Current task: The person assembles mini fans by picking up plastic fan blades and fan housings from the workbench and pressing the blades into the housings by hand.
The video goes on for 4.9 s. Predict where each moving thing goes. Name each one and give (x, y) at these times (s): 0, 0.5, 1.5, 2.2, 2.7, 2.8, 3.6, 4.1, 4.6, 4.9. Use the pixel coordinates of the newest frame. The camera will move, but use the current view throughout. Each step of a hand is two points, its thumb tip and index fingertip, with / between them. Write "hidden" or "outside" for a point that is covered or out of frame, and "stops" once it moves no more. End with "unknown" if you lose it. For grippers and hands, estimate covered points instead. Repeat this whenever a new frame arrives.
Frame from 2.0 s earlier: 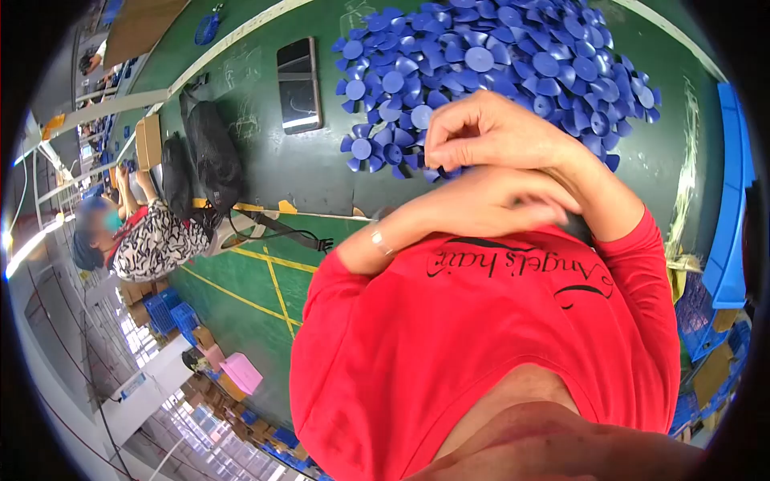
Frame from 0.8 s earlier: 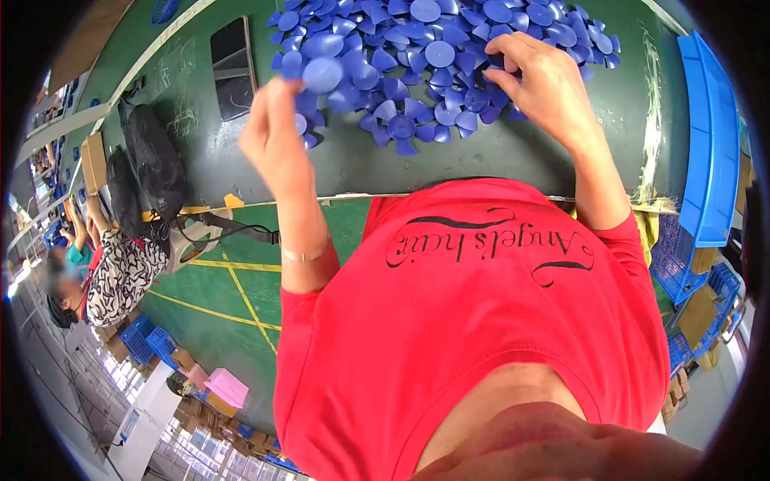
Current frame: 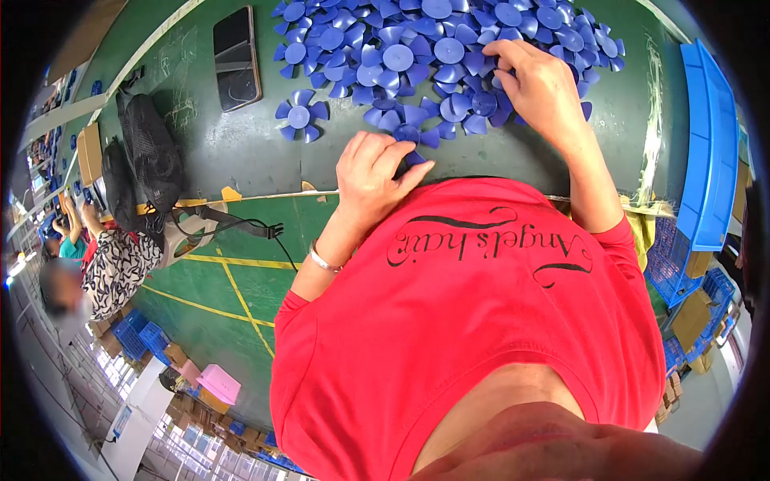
blue plastic fan blade: hidden hidden hidden hidden (610, 21) (620, 8) (630, 28) (619, 10) (631, 0) outside
left hand: (425, 164)/(410, 145) (315, 56)/(307, 45) (360, 100)/(349, 81) (374, 105)/(377, 90) (403, 95)/(409, 87) (400, 70)/(401, 61) outside outside outside outside
right hand: (505, 71)/(492, 51) (545, 39)/(537, 23) (568, 94)/(571, 86) (611, 38)/(612, 26) (608, 18)/(614, 16) (621, 15)/(630, 16) (628, 29)/(636, 23) (617, 13)/(624, 6) (626, 2)/outside outside

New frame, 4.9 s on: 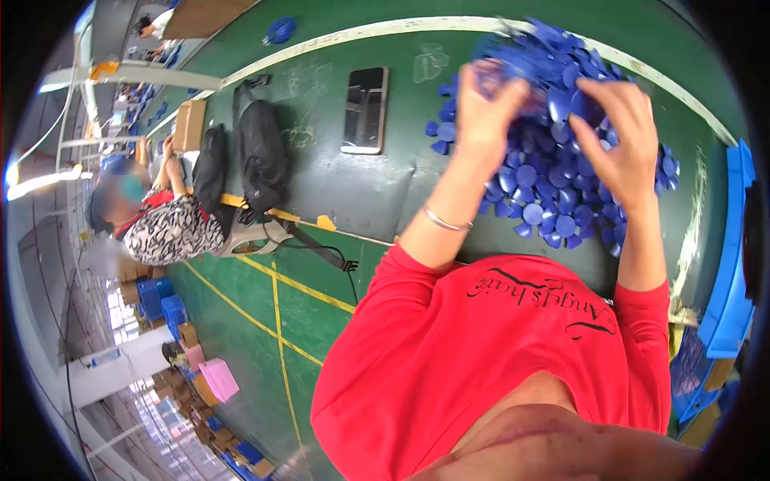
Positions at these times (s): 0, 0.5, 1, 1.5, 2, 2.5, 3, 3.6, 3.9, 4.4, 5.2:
blue round fan housing: (511, 72) (533, 94) (541, 98) (583, 103) (588, 114) (631, 70) (711, 110) stops
blue plastic fan blade: (575, 103) (551, 111) (552, 115) (551, 117) (549, 128) (630, 73) hidden hidden hidden hidden hidden
blue plastic fan blade: hidden hidden hidden hidden hidden hidden (558, 40) (516, 79) hidden hidden hidden
blue plastic fan blade: hidden hidden hidden hidden hidden hidden hidden hidden hidden (597, 54) (549, 81)
left hand: (518, 81)/(501, 66) (526, 96)/(522, 85) (541, 106)/(529, 92) (548, 116)/(534, 97) (556, 129)/(540, 109) (567, 146)/(560, 116) (594, 277)/(603, 283) (592, 278)/(606, 273) stops
right hand: (584, 115)/(587, 86) (556, 129)/(551, 97) (556, 132)/(555, 100) (557, 130)/(582, 71) (549, 145)/(564, 106) (628, 78)/(630, 70) (566, 40)/(558, 26) (531, 77)/(532, 50) (589, 44)/(584, 34) (606, 58)/(612, 52) (587, 65)/(588, 64)

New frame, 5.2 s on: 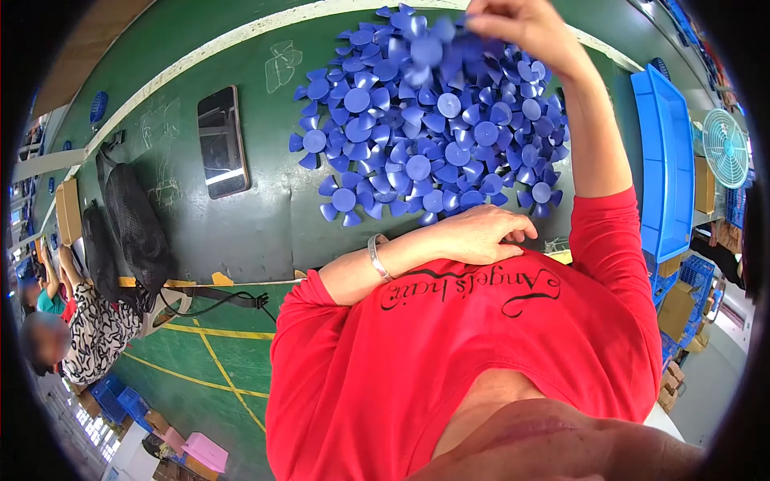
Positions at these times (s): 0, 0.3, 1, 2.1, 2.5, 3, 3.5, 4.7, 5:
blue round fan housing: outside outside outside outside outside outside outside (392, 82) (443, 83)
blue plastic fan blade: (426, 51) (421, 80) hidden hidden hidden hidden hidden hidden hidden
blue plastic fan blade: hidden (457, 66) (498, 95) hidden hidden hidden hidden hidden hidden
blue plastic fan blade: hidden hidden hidden hidden hidden (565, 54) (568, 60) (427, 88) (433, 87)
left hand: (519, 250)/(529, 236) (519, 251)/(528, 235) (432, 104)/(381, 71) (475, 131)/(476, 125) (498, 137)/(495, 129) outside outside (379, 90)/(395, 74) (375, 84)/(407, 63)
right hand: (473, 23)/(473, 22) (462, 48)/(464, 39) (506, 62)/(504, 61) (547, 56)/(546, 55) (512, 36)/(516, 25) (562, 64)/(570, 57) (572, 67)/(567, 53) (439, 105)/(435, 66) (442, 105)/(440, 71)

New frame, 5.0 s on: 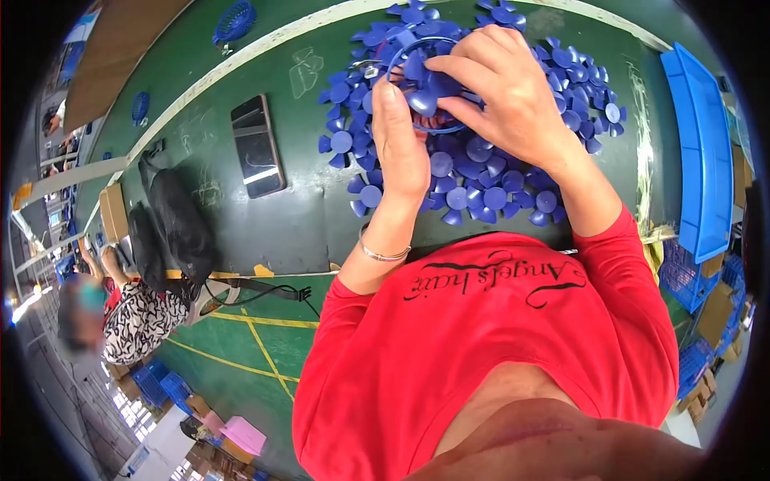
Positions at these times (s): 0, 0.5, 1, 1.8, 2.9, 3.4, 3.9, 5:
blue round fan housing: (431, 84) (439, 91) (429, 103) hidden outside outside hidden hidden
blue round fan housing: (235, 22) (235, 22) (235, 22) (235, 22) outside (393, 90) (409, 118) hidden
blue plastic fan blade: (438, 84) (438, 93) (421, 109) hidden hidden hidden hidden hidden
blue plastic fan blade: hidden hidden hidden (504, 15) outside (414, 84) (422, 111) hidden
left hand: (379, 88)/(412, 62) (433, 91)/(409, 73) (429, 101)/(402, 80) (404, 63)/(385, 41) outside (420, 84)/(397, 67) (423, 105)/(392, 80) (430, 98)/(430, 88)
right hand: (451, 101)/(441, 68) (444, 104)/(441, 44) (430, 108)/(445, 68) (517, 25)/(507, 3) (450, 6)/outside (432, 99)/(413, 59) (422, 121)/(444, 68) (534, 51)/(529, 36)

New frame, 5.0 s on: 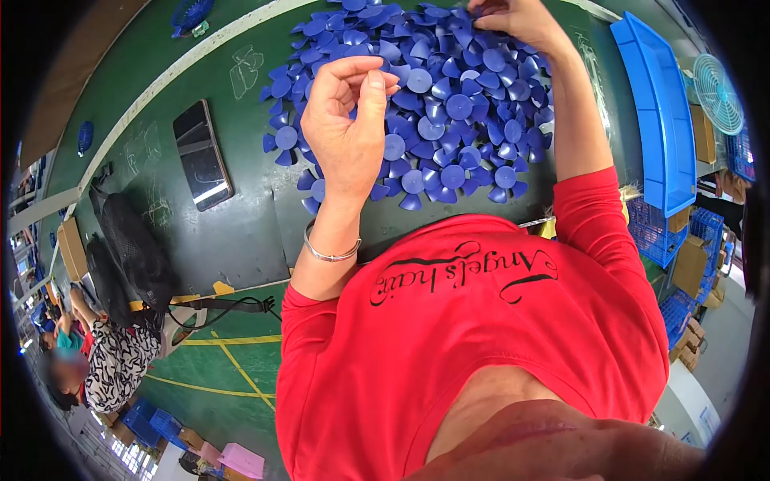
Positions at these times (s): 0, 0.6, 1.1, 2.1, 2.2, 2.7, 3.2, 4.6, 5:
blue round fan housing: (192, 12) (192, 12) (192, 12) (192, 12) (192, 12) outside (244, 10) outside outside
blue plastic fan blade: hidden (432, 108) (418, 83) (436, 50) (434, 50) (437, 42) (384, 39) hidden hidden
left hand: (378, 74)/(377, 64) (347, 68)/(344, 58) (356, 92)/(364, 59) outside outside outside (343, 39)/(341, 32) (524, 191)/(536, 194) (529, 210)/(541, 205)
right hand: (481, 26)/(475, 12) (431, 119)/(433, 94) (419, 98)/(416, 69) (439, 67)/(441, 36) (439, 71)/(439, 38) (447, 61)/(445, 25) (399, 51)/(387, 12) (517, 15)/outside (503, 33)/(490, 10)

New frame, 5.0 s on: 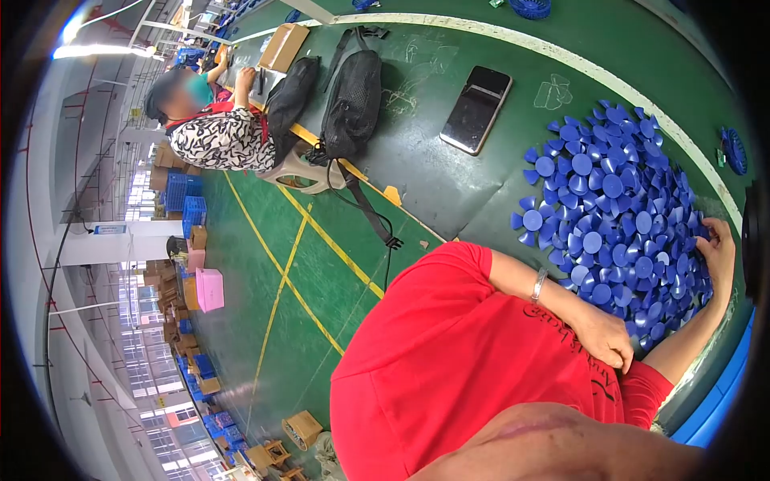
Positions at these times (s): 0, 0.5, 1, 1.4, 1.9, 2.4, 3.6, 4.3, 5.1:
blue round fan housing: (529, 6) (529, 6) (529, 6) (529, 6) (529, 6) (637, 53) (657, 222) (625, 217) (612, 216)
blue plastic fan blade: hidden hidden hidden (725, 201) (731, 217) (727, 203) (656, 184) (652, 196) (653, 208)
left hand: (614, 367)/(621, 373) (614, 369)/(619, 374) (613, 370)/(620, 373) (616, 371)/(623, 375) (668, 135)/(669, 138) (613, 44)/(603, 40) (657, 199)/(651, 170) (655, 207)/(643, 171) (648, 214)/(645, 183)
right hand: (702, 245)/(708, 221) (710, 249)/(713, 224) (745, 260)/(746, 248) (723, 210)/(725, 201) (729, 227)/(728, 217) (723, 214)/(728, 205) (661, 204)/(690, 174) (657, 212)/(662, 187) (646, 214)/(685, 195)

